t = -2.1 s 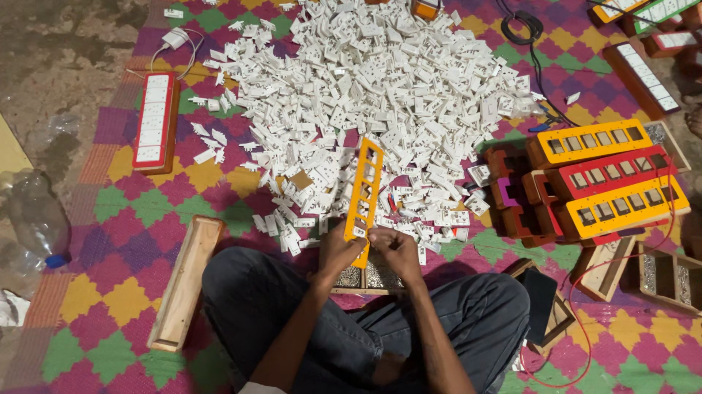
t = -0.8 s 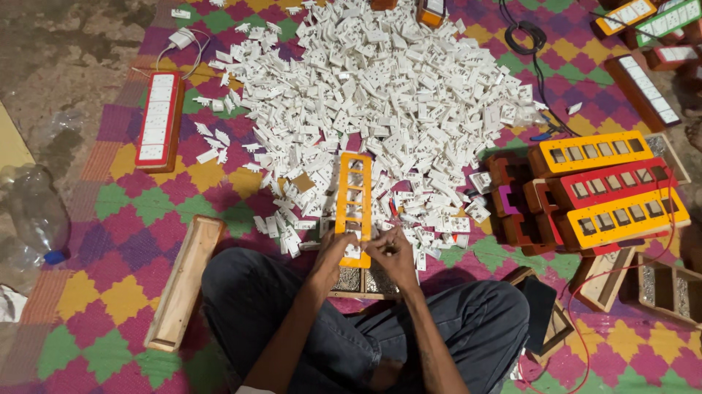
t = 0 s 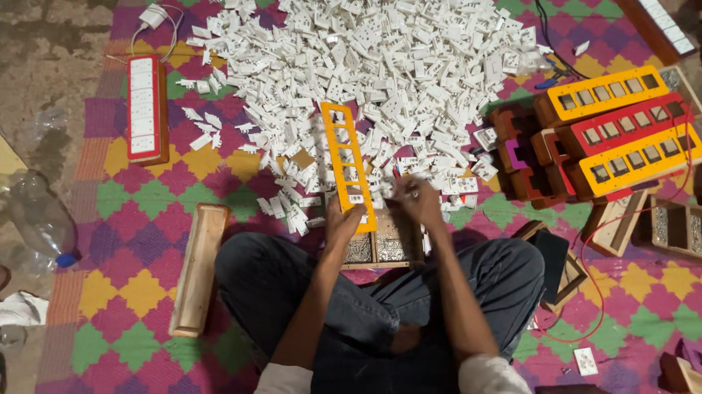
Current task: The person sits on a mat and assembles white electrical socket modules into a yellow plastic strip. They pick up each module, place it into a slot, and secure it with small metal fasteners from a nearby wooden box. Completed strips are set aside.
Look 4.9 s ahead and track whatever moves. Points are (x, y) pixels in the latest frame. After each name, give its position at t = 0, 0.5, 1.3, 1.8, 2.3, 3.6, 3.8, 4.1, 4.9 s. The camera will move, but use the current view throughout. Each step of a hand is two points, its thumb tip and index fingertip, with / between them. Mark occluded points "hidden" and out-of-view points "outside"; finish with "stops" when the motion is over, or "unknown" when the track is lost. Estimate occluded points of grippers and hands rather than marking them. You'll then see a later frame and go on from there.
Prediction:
yellow slotted plastic strip: (349, 169) (352, 175) (373, 169) (386, 181) (363, 168) (381, 183) (380, 178) (364, 182) (374, 188)
white switch module: hidden (409, 169) (371, 208) (378, 210) (364, 201) (376, 207) (375, 207) (365, 206) (371, 213)
left hand: (363, 211)/(358, 196) (366, 214)/(360, 206) (385, 217)/(374, 203) (391, 223)/(375, 190) (379, 211)/(368, 192) (386, 222)/(380, 203) (385, 221)/(377, 199) (375, 218)/(368, 198) (376, 223)/(371, 200)
right hand: (396, 190)/(401, 187) (411, 169)/(420, 175) (393, 212)/(382, 207) (395, 213)/(386, 211) (373, 243)/(371, 228) (391, 212)/(379, 213) (408, 200)/(393, 211) (386, 239)/(389, 229) (383, 212)/(380, 209)

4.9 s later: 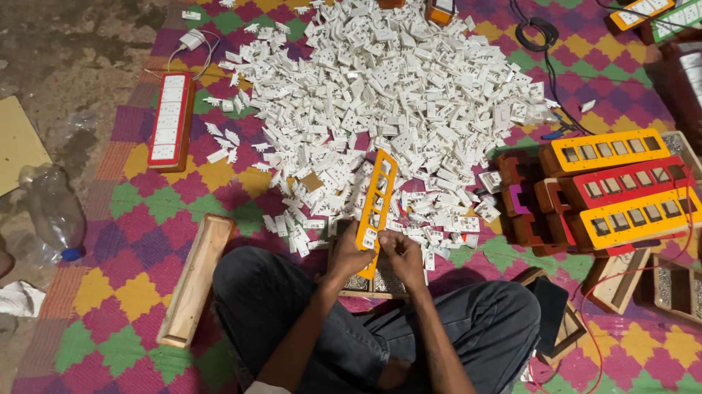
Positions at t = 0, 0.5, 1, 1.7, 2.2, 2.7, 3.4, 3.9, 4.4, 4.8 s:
yellow slotted plastic strip: (375, 213) (377, 212) (366, 216) (366, 215) (353, 205) (353, 202) (344, 205) (348, 209) (385, 219) (355, 203)
white switch module: (370, 238) (369, 237) (365, 235) (364, 234) (356, 234) hidden hidden hidden (372, 246) (356, 234)
white socket module: hidden hidden hidden hidden hidden hidden hidden (431, 193) (378, 228) (356, 212)
left hand: (374, 249)/(371, 225) (374, 251)/(370, 227) (368, 245)/(365, 231) (370, 244)/(367, 227) (364, 229)/(355, 217) (363, 227)/(356, 221) (358, 223)/(350, 218) (358, 223)/(351, 217) (386, 238)/(385, 215) (364, 222)/(357, 208)
right hand: (382, 238)/(379, 235) (382, 239)/(380, 234) (378, 242)/(383, 238) (378, 244)/(380, 238) (383, 241)/(386, 238) (389, 218)/(389, 202) (392, 154)/(389, 130) (426, 195)/(428, 191) (394, 228)/(386, 221) (376, 249)/(373, 244)

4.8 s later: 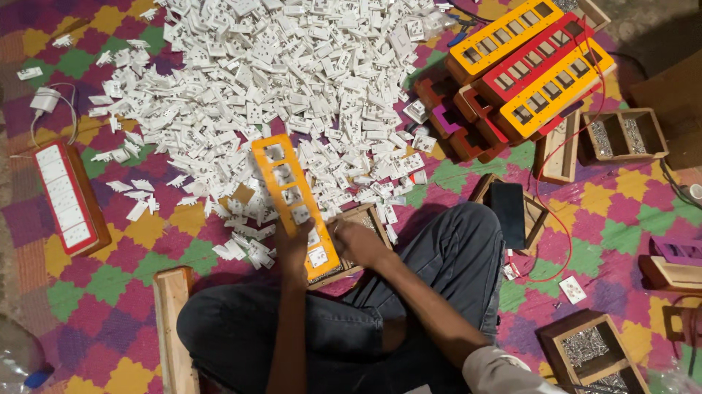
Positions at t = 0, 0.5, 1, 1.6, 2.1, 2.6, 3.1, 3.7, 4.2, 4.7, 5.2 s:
yellow slotted plastic strip: (296, 207) (311, 212) (313, 209) (315, 209) (313, 206) (295, 211) (303, 217) (312, 213) (317, 216) (314, 220) (311, 220)
white socket module: (302, 216) (313, 218) (315, 217) (317, 217) (318, 217) (301, 214) (305, 217) (318, 218) (318, 215) (314, 219) (311, 219)
left hand: (313, 222)/(302, 210) (322, 223)/(313, 209) (325, 222)/(320, 209) (327, 223)/(321, 210) (326, 222)/(318, 209) (315, 217)/(306, 207) (316, 226)/(310, 218) (325, 229)/(316, 215) stops
right hand: (337, 241)/(333, 237) (334, 227)/(330, 222) (337, 219)/(333, 214) (337, 218)/(331, 212) (333, 207)/(347, 228) (346, 233)/(347, 227) (344, 216)/(340, 218) (337, 216)/(330, 215) (330, 221)/(333, 216) stops

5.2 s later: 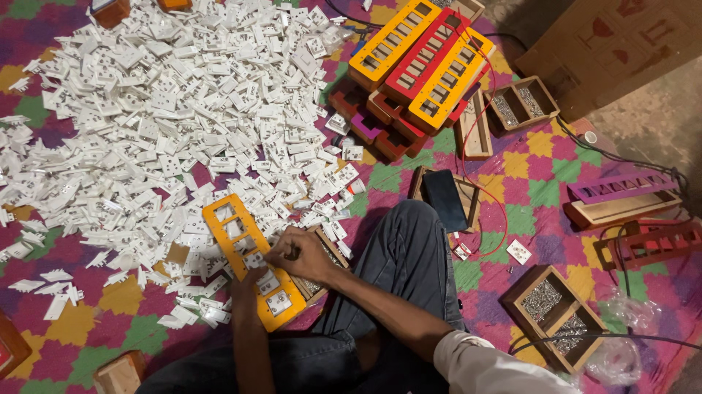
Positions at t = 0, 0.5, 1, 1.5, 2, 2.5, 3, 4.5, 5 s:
left hand: (262, 269)/(258, 257) (259, 270)/(254, 256) (260, 270)/(257, 258) (261, 269)/(251, 256) (262, 272)/(251, 252) (242, 268)/(245, 251) (233, 265)/(246, 253) (237, 257)/(251, 250) (228, 262)/(242, 246)

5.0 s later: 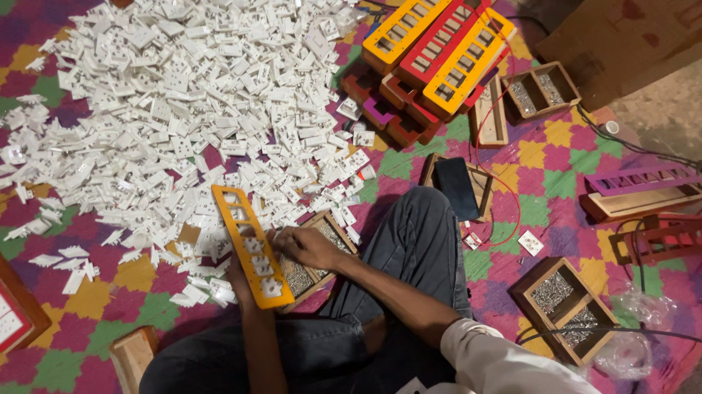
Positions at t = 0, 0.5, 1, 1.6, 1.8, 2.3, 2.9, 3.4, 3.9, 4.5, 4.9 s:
yellow slotted plastic strip: (252, 246) (247, 247) (253, 233) (265, 233) (275, 235) (267, 235) (261, 226) (265, 230) (271, 228) (271, 232) (268, 233)
white socket module: (253, 246) (246, 246) (256, 237) (268, 239) (277, 241) (271, 243) (263, 241) (266, 243) stops
white socket module: hidden hidden hidden (303, 209) (283, 218) (274, 220) (263, 216) (267, 219) stops
left hand: (238, 245)/(252, 229) (231, 247)/(268, 229) (237, 241)/(268, 219) (247, 240)/(276, 227) (252, 243)/(279, 230) (249, 246)/(275, 231) (237, 253)/(262, 234) (242, 250)/(267, 231) (247, 246)/(275, 230) (249, 240)/(277, 227) (252, 241)/(280, 229)
right hand: (284, 244)/(278, 244) (292, 226)/(295, 220) (347, 168)/(350, 154) (312, 205)/(312, 207) (300, 221)/(293, 225) (298, 213)/(293, 223) (288, 270)/(282, 263) (294, 229)/(284, 222) (296, 218)/(287, 221) (288, 221)/(280, 232) (287, 219)/(279, 224)

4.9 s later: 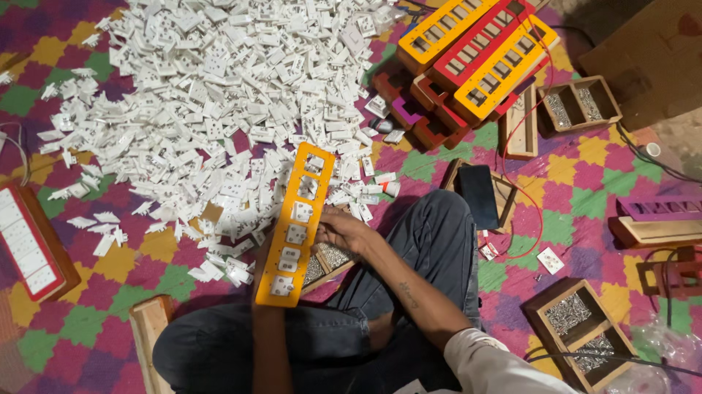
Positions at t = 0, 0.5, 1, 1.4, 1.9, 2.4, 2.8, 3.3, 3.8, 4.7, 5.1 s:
yellow slotted plastic strip: (296, 224) (294, 227) (293, 234) (298, 234) (286, 238) (285, 241) (291, 239) (288, 239) (279, 239) stops
white socket module: (296, 234) (293, 236) (291, 242) (295, 241) (288, 236) (287, 239) (294, 239) (290, 238) (281, 238) stops
white socket module: (302, 212) (301, 213) (296, 219) (300, 219) (287, 218) (286, 220) (294, 218) (291, 217) (281, 218) stops
left hand: (280, 230)/(308, 221) (278, 228)/(306, 220) (274, 232)/(304, 223) (281, 236)/(307, 227) (270, 231)/(292, 222) (270, 232)/(290, 224) (283, 233)/(298, 223) (274, 233)/(295, 219) (257, 232)/(289, 218) (260, 235)/(289, 222) (262, 242)/(293, 229)
right hand: (315, 213)/(307, 216) (316, 210)/(308, 219) (312, 203)/(308, 224) (317, 202)/(315, 222) (332, 245)/(329, 240) (329, 222)/(331, 225) (312, 225)/(310, 228) (309, 223)/(308, 220) (300, 231)/(299, 218) (306, 230)/(305, 217) (317, 218)/(317, 221)

